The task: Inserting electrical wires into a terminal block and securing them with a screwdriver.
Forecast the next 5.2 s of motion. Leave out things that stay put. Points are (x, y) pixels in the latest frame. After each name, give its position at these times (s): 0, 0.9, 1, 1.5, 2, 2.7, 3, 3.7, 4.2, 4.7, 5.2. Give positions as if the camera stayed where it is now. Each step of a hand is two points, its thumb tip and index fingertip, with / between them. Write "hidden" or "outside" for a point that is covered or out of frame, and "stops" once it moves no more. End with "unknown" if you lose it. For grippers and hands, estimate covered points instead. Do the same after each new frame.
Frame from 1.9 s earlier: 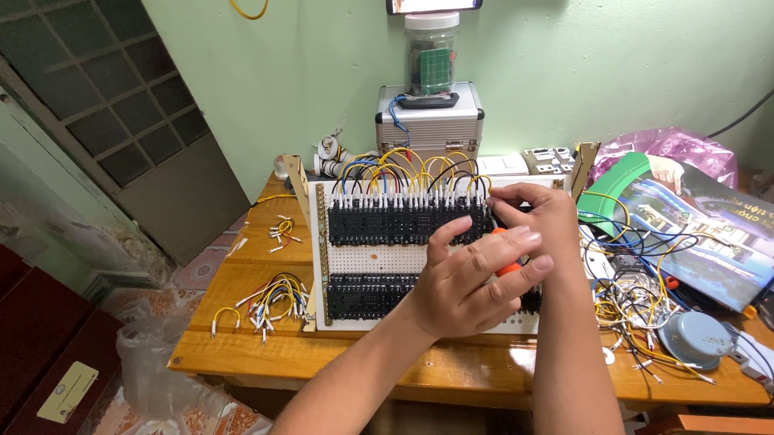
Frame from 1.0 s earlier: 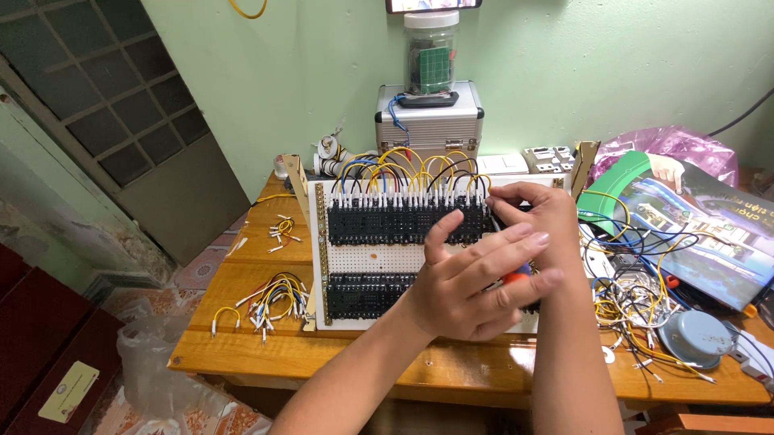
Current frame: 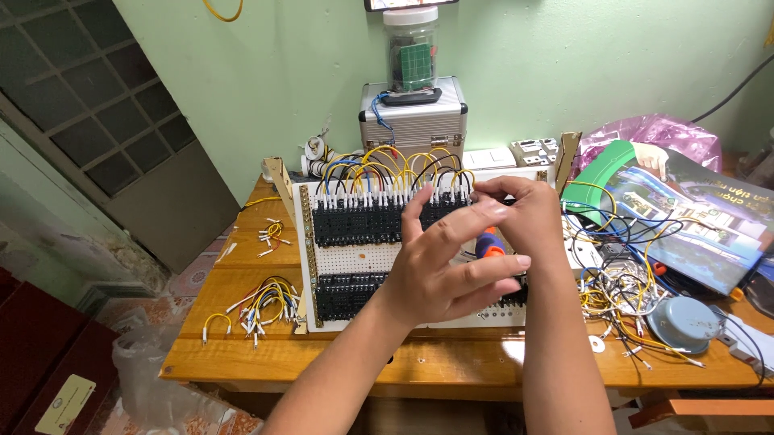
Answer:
orange and blue screwdriver: (489, 244) (503, 249) (500, 246) (491, 238) (494, 249) (491, 248) (494, 245) (495, 251) stops
left hand: (504, 275)/(523, 261) (512, 257)/(547, 252) (508, 257)/(547, 250) (504, 264)/(529, 234) (506, 261)/(543, 252) (498, 283)/(534, 249) (498, 261)/(535, 250) (506, 277)/(542, 261) (508, 272)/(543, 260) (504, 268)/(544, 254) (500, 261)/(544, 269)

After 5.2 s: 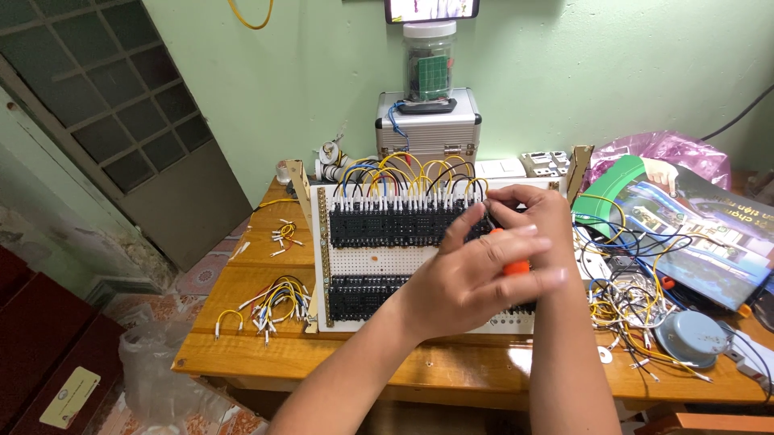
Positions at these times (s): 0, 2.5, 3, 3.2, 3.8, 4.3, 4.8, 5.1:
orange and blue screwdriver: (512, 257) hidden hidden hidden hidden (370, 323) (409, 288) (422, 304)
short yellow jumper wire with white ends: hidden hidden hidden hidden (330, 227) (444, 209) (464, 211) (504, 220)
right hand: (492, 205)/(487, 199) (300, 304)/(302, 291) (302, 300)/(305, 291) (296, 294)/(299, 289) (354, 259)/(347, 259) (468, 240)/(467, 246) (470, 271)/(474, 236) (465, 261)/(466, 266)

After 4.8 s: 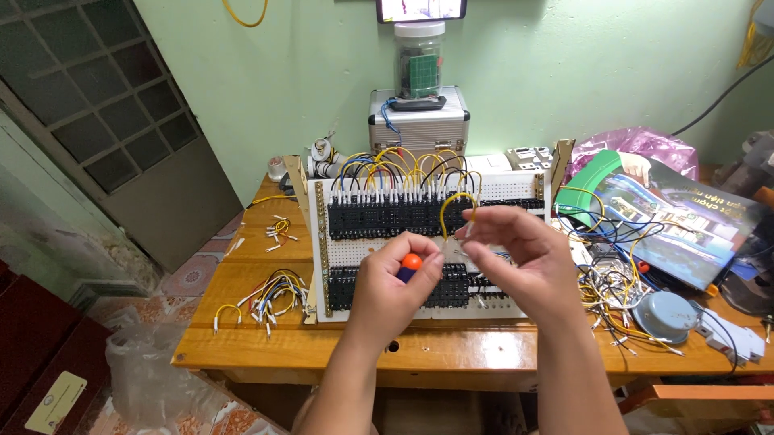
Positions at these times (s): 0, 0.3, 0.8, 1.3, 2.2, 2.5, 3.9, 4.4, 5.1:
orange and blue screwdriver: (406, 269) (420, 283) (432, 289) (438, 282) (437, 214) hidden (463, 218) (468, 224) (475, 227)
short yellow jumper wire with white ends: (457, 196) (494, 203) (499, 223) (506, 201) (478, 153) (474, 154) (469, 163) (470, 158) (471, 155)
left hand: (439, 258)/(440, 263) (456, 266)/(452, 265) (466, 274)/(460, 280) (473, 260)/(470, 260) (456, 212)/(446, 202) (468, 222)/(465, 213) (500, 230)/(476, 226) (506, 236)/(494, 215) (508, 228)/(472, 225)
right hand: (463, 252)/(467, 219) (458, 244)/(459, 248) (466, 260)/(477, 263) (475, 256)/(477, 255) (460, 183)/(462, 179) stops

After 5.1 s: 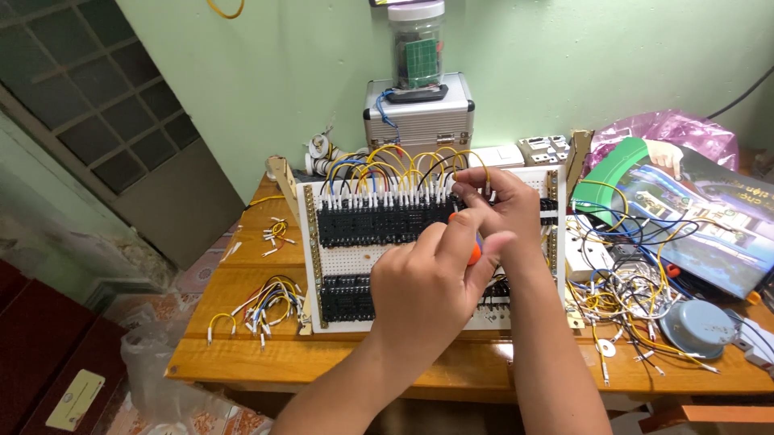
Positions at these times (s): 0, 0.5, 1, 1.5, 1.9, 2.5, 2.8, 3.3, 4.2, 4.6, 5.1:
orange and blue screwdriver: (469, 239) (455, 239) (459, 241) (445, 226) (457, 235) (461, 223) (466, 235) (411, 223) (444, 223) (442, 220) (466, 232)
left hand: (507, 241)/(467, 237) (493, 239)/(475, 220) (497, 247)/(474, 201) (476, 222)/(449, 204) (483, 222)/(465, 208) (465, 234)/(470, 190) (471, 244)/(479, 198) (426, 228)/(407, 196) (457, 225)/(455, 195) (453, 220)/(459, 185) (470, 241)/(504, 227)

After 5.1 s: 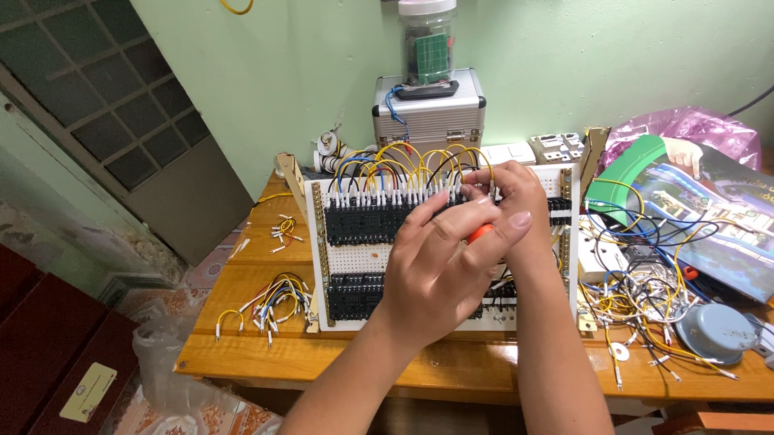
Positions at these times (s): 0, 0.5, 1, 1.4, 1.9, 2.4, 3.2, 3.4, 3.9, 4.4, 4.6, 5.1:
orange and blue screwdriver: (476, 230) (462, 225) (471, 234) (478, 241) hidden hidden (482, 243) (498, 241) (498, 231) (509, 242) (510, 234) (513, 241)
short yellow jumper wire with white ends: (476, 149) (476, 148) (476, 146) (473, 148) (473, 147) (481, 145) (493, 151) stops
left hand: (480, 238)/(517, 224) (475, 247)/(490, 207) (469, 252)/(503, 216) (477, 264)/(508, 235) (466, 251)/(493, 226) (472, 262)/(498, 231) (484, 244)/(493, 221) (503, 238)/(517, 212) (502, 252)/(544, 221) (531, 263)/(553, 243) (520, 266)/(543, 233) (531, 275)/(546, 250)
right hand: (463, 188)/(465, 182) (465, 190)/(463, 183) (462, 189)/(462, 182) (459, 189)/(463, 181) (460, 189)/(460, 181) (466, 185)/(469, 171) (506, 184)/(505, 171) (498, 190)/(498, 172) stops

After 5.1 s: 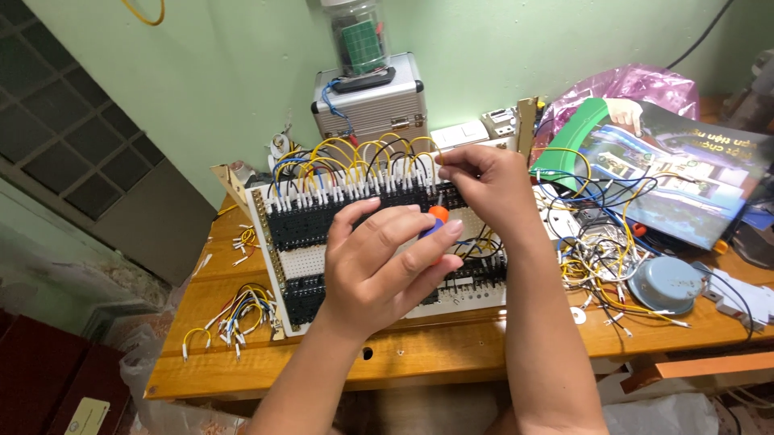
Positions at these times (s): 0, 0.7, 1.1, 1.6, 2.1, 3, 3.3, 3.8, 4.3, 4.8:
orange and blue screwdriver: (432, 226) (449, 228) (443, 227) (448, 235) (435, 229) (431, 235) (439, 247) (438, 234) (442, 236) (431, 236)
left hand: (455, 257)/(461, 231) (462, 259)/(482, 236) (452, 258)/(469, 238) (472, 268)/(478, 243) (454, 260)/(470, 239) (443, 243)/(467, 242) (460, 285)/(478, 240) (466, 273)/(498, 254) (449, 248)/(478, 236) (438, 240)/(464, 228)
right hand: (441, 171)/(435, 159) (442, 176)/(434, 166) (441, 175)/(433, 168) (442, 178)/(433, 174) (433, 178)/(435, 183) (442, 178)/(442, 183) stops

